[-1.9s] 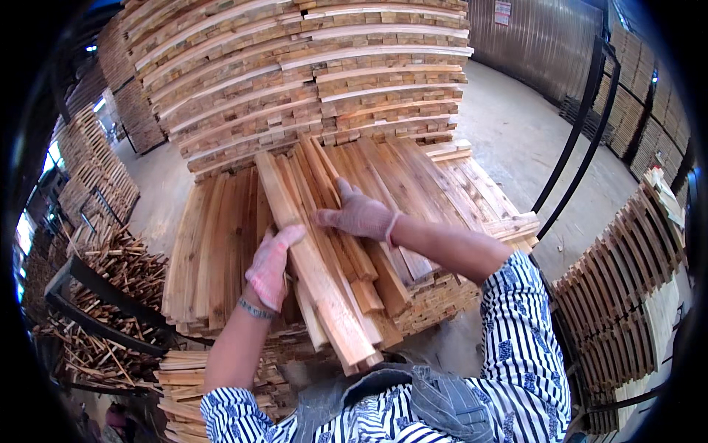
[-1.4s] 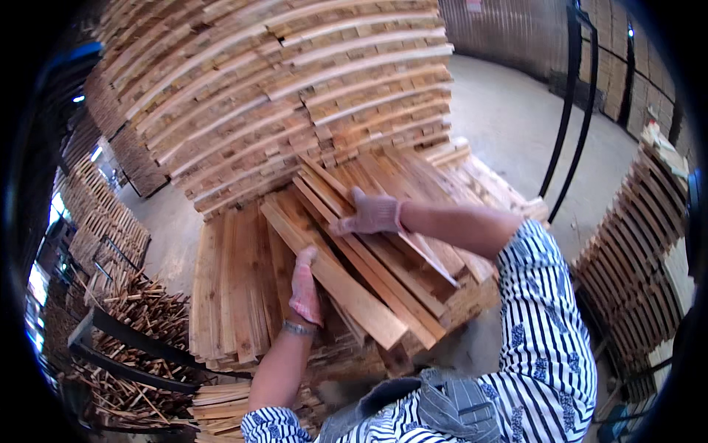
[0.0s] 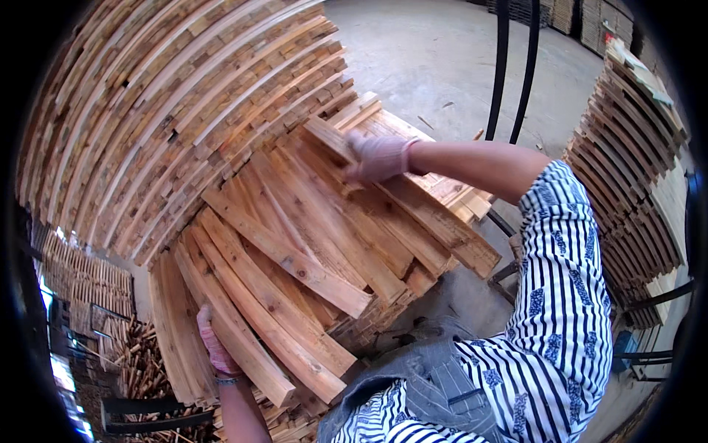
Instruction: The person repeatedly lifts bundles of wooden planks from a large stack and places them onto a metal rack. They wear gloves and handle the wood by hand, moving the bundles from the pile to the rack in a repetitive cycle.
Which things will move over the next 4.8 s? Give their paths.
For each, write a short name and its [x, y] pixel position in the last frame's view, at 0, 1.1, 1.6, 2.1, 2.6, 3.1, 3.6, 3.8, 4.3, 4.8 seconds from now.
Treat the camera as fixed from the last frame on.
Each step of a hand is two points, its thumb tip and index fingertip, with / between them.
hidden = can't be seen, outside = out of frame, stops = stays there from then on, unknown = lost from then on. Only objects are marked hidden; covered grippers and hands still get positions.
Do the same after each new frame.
bundle of wooden planks: [265, 310] [248, 346] [245, 366] [116, 323] [136, 220] [233, 245] [282, 257] [275, 258] [284, 255] [357, 117]
knotted wooden plank: [288, 253] [291, 281] [273, 344] [164, 333] [144, 181] [373, 111] [413, 163] [418, 151] [395, 200] [395, 200]
left hand: [200, 310]/[222, 294] [208, 326]/[221, 310] [222, 353]/[238, 328] [112, 299]/[134, 240] [193, 272]/[166, 228] [177, 210]/[208, 191] [234, 238]/[264, 231] [228, 241]/[258, 231] [215, 232]/[260, 211] [241, 114]/[285, 94]
right hand: [351, 162]/[359, 135] [242, 251]/[255, 237] [236, 313]/[254, 269] [107, 231]/[127, 159] [205, 238]/[212, 160] [348, 113]/[355, 91] [387, 153]/[395, 132] [386, 147]/[389, 127] [284, 214]/[302, 180] [299, 112]/[295, 93]

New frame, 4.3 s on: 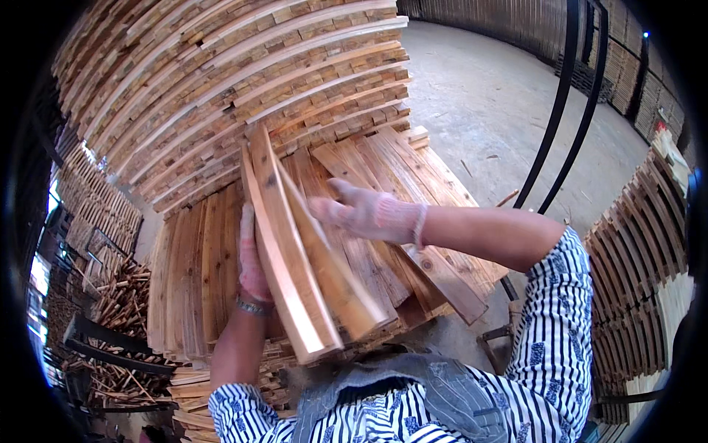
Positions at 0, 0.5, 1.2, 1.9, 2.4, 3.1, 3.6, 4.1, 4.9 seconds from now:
bundle of wooden planks: [299, 249] [392, 149] [418, 204] [448, 197] [456, 192] [454, 175] stops
knotted wooden plank: [420, 253] [420, 253] [420, 253] [420, 253] [420, 253] [448, 251] [457, 286] [439, 279] [220, 397]
left hand: [244, 208]/[289, 203] [301, 114]/[344, 107] [321, 226]/[314, 203] [318, 230]/[315, 208] [320, 231]/[315, 208] [314, 261]/[309, 229] [312, 278]/[306, 244] [304, 268]/[300, 239] [260, 429]/[269, 404]
right hand: [312, 214]/[336, 187] [353, 131]/[354, 110] [396, 192]/[405, 162] [432, 177]/[430, 153] [437, 166]/[446, 154] [432, 175]/[434, 152] [496, 259]/[522, 258] [456, 250]/[483, 254] [277, 428]/[243, 413]

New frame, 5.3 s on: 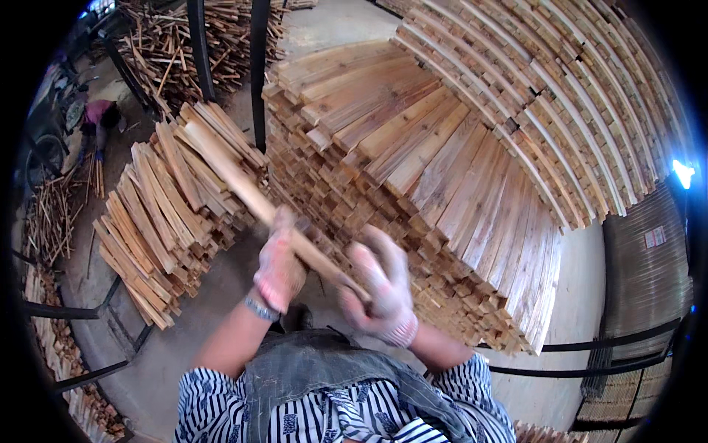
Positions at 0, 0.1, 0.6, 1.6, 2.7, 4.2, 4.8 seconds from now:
knotted wooden plank: [277, 219] [335, 170] [276, 214] hidden hidden hidden hidden
bundle of narrow wooden strips: hidden hidden hidden [253, 358] [135, 309] [118, 217] [245, 47]
bundle of narrow wooden strips: hidden hidden hidden hidden hidden [175, 169] [273, 53]
left hand: [283, 207]/[301, 213] [326, 151]/[339, 165] [280, 216]/[284, 214] [259, 362]/[262, 356] [158, 310]/[163, 311] [137, 244]/[137, 240] [251, 99]/[261, 81]
right hand: [344, 290]/[353, 249] [398, 305]/[428, 271] [384, 317]/[388, 285] [266, 285]/[263, 281] [195, 258]/[198, 240] [182, 192]/[193, 184] [270, 158]/[306, 109]

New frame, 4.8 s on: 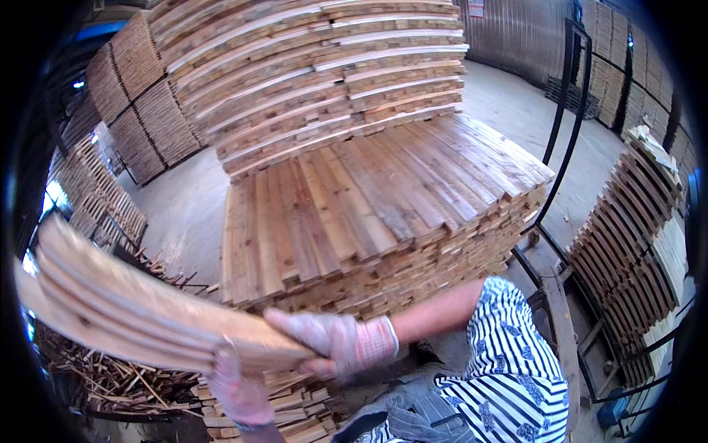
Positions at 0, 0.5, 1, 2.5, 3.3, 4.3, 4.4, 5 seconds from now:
bundle of narrow wooden strips: [177, 332] [299, 61] [280, 64] [325, 154] [295, 164] stops
bundle of narrow wooden strips: [194, 305] [350, 52] [366, 47] [414, 146] [421, 136] [436, 126] stops
left hand: [230, 353]/[214, 332] [331, 108]/[310, 96] [284, 83]/[275, 78] [289, 175]/[291, 159] [346, 226]/[327, 211] outside outside outside
right hand: [304, 369]/[273, 311] [337, 141]/[340, 104] [402, 105]/[395, 86] [424, 146]/[417, 144] [439, 133]/[424, 131] [271, 411]/[258, 390] [252, 401]/[238, 376] [256, 398]/[253, 375]

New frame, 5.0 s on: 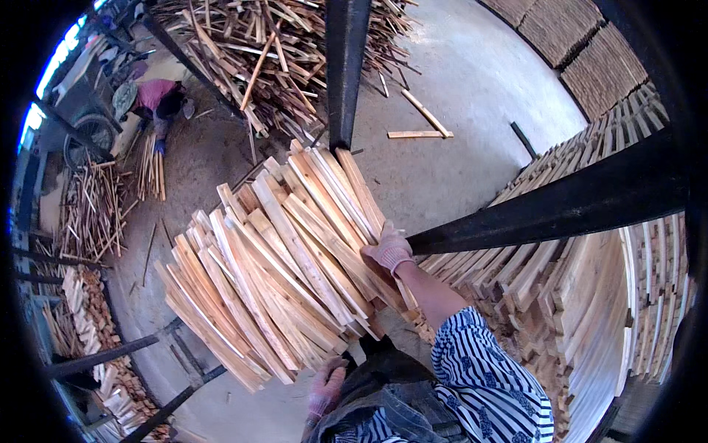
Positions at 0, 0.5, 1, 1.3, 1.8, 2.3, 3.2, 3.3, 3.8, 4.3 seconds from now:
bundle of pale wooden strips: [360, 210] [362, 225] [336, 337] [316, 354] [587, 423] hidden [593, 370] [583, 359] [584, 344] [582, 359]
bundle of pale wooden strips: hidden hidden [357, 326] [339, 321] [587, 381] hidden [589, 405] [581, 406] stops
left hand: [340, 369]/[340, 360] [322, 364]/[323, 355] [327, 314]/[340, 306] [314, 333]/[324, 320] [535, 431]/[546, 373] unknown
right hand: [368, 247]/[390, 229] [369, 254]/[382, 231] [347, 357]/[347, 340] [346, 389]/[368, 333] outside/[549, 397] unknown

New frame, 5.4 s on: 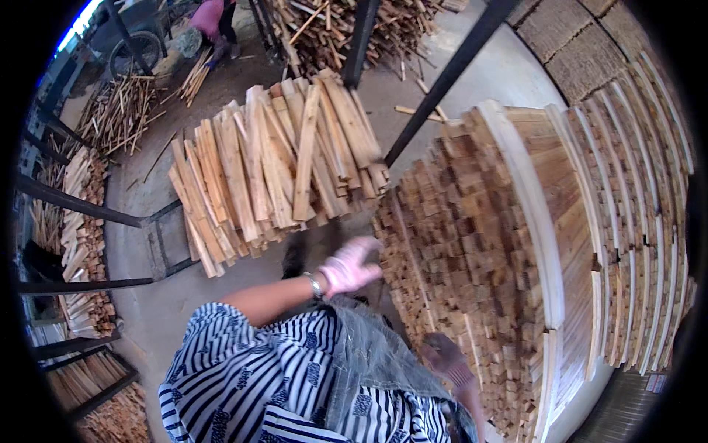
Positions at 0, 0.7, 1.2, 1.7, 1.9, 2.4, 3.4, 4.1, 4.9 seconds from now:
large bundle of wooden planks: [271, 166] [265, 163] [264, 154] [258, 149] [251, 146] [242, 136] [227, 146] [513, 161] [580, 334]
left hand: [378, 269]/[375, 242] [237, 178]/[241, 190] [225, 182]/[238, 190] [224, 180]/[235, 190] [218, 183]/[229, 190] [211, 192]/[225, 195] [203, 221]/[214, 222] [398, 128]/[419, 132] [600, 288]/[591, 286]
right hand: [424, 349]/[430, 340] [318, 207]/[312, 218] [313, 204]/[313, 215] [292, 205]/[313, 214] [267, 208]/[287, 210] [249, 210]/[270, 188] [241, 192]/[240, 202] [494, 250]/[500, 193] [592, 340]/[592, 336]

